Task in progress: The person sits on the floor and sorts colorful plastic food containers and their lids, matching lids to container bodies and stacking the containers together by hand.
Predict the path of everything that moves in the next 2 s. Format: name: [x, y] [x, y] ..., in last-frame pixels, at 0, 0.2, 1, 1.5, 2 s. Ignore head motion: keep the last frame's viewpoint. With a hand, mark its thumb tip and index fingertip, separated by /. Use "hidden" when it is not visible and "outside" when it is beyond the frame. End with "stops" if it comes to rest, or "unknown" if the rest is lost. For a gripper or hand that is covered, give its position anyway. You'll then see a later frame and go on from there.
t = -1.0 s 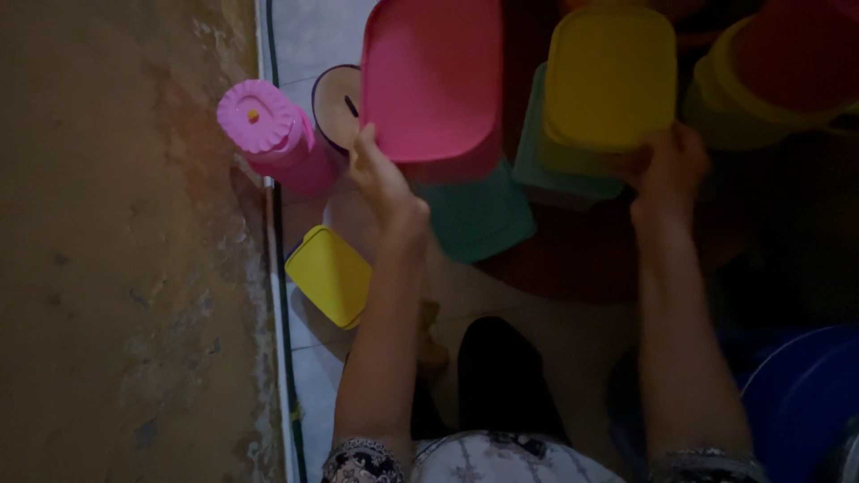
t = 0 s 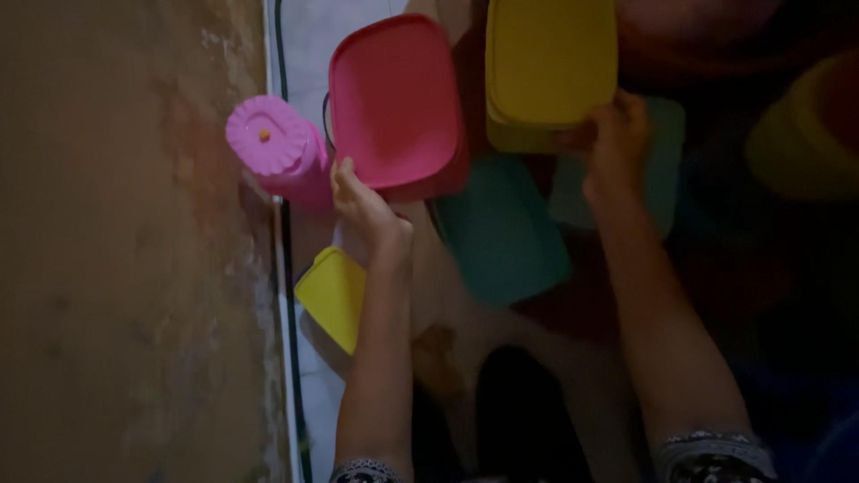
container with red-pink lid: [397, 106] [396, 69] [417, 102] stops
tall yellow lidded container: [550, 64] [528, 44] [508, 53] stops
container with teal lid: [502, 231] [502, 231] [502, 231] [485, 220] [515, 179]
left hand: [341, 162]/[340, 152] [349, 129]/[350, 121] [378, 143]/[374, 137] [445, 231]/[434, 221] [455, 187]/[442, 164]
right hand: [593, 97]/[606, 85] [560, 78]/[575, 73] [535, 159]/[545, 139] [552, 229]/[552, 213] [605, 232]/[612, 207]

